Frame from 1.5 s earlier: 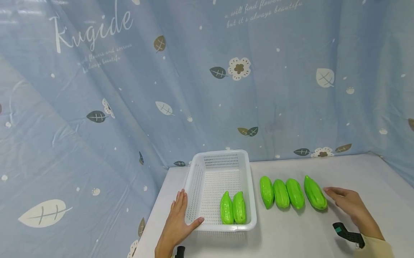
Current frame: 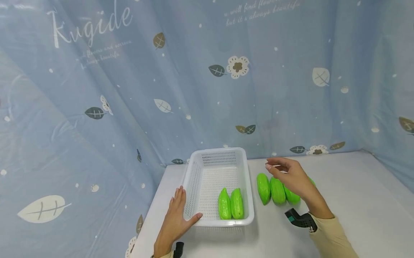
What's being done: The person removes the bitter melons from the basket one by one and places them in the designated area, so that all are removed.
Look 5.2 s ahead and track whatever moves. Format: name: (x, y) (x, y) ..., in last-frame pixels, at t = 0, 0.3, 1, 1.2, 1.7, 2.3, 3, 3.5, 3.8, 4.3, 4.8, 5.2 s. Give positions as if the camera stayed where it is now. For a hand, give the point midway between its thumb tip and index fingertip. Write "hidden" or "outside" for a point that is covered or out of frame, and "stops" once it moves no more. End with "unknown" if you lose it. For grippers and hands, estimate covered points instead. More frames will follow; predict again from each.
right hand: (267, 165) (249, 167) (226, 176) (224, 178) (219, 187) (222, 198) (221, 199) (220, 197) (218, 198) (219, 199) (218, 198) (216, 196)

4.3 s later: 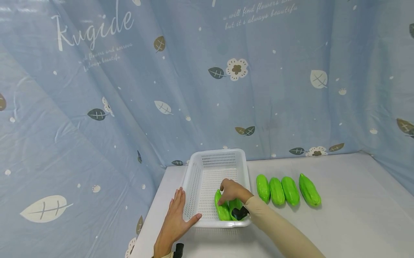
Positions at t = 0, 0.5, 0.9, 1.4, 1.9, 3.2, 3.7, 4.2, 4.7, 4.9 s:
green bitter melon: (221, 206) (221, 204) (220, 203) (219, 199) (219, 195) (235, 183) (249, 179) (265, 176) (279, 175) (284, 175)
right hand: (218, 200) (217, 199) (216, 197) (215, 194) (216, 189) (234, 177) (249, 173) (268, 169) (282, 168) (287, 168)

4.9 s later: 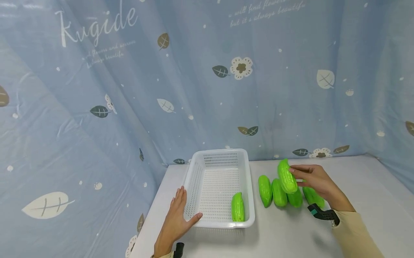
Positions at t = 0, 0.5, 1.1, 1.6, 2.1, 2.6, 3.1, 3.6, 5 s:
green bitter melon: (287, 177) (301, 179) (319, 182) (328, 187) (329, 192) (328, 192) (328, 193) (327, 193) (323, 194)
right hand: (290, 170) (305, 172) (325, 175) (333, 180) (334, 184) (332, 185) (331, 185) (330, 186) (336, 175)

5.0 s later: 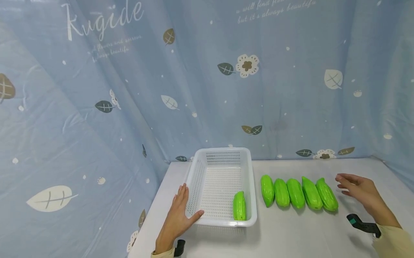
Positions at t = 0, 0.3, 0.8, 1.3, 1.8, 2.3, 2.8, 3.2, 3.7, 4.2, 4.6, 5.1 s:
green bitter melon: (239, 206) (239, 206) (239, 206) (239, 206) (239, 206) (239, 206) (239, 206) (239, 207) (238, 206) (235, 206) (233, 204) (230, 198)
right hand: (341, 177) (329, 165) (291, 157) (256, 166) (235, 176) (231, 186) (229, 197) (231, 199) (232, 201) (231, 201) (230, 200) (225, 194)

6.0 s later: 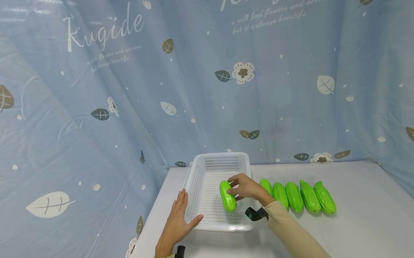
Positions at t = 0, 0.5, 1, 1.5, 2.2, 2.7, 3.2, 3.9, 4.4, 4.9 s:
green bitter melon: (228, 196) (231, 194) (238, 191) (250, 187) (273, 185) (286, 182) (300, 179) (312, 176) (316, 176) (321, 174)
right hand: (226, 190) (230, 187) (237, 184) (250, 180) (275, 179) (290, 175) (305, 172) (317, 170) (321, 169) (327, 168)

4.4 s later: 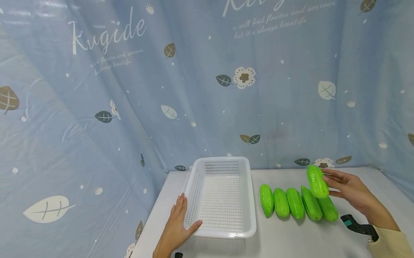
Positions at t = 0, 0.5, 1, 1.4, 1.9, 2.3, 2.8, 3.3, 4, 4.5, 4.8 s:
green bitter melon: (318, 182) (323, 180) (330, 182) (335, 185) (338, 189) (341, 194) (343, 199) (343, 202) stops
right hand: (323, 175) (329, 174) (336, 176) (342, 178) (343, 183) (349, 186) (350, 193) (349, 197) (348, 199) stops

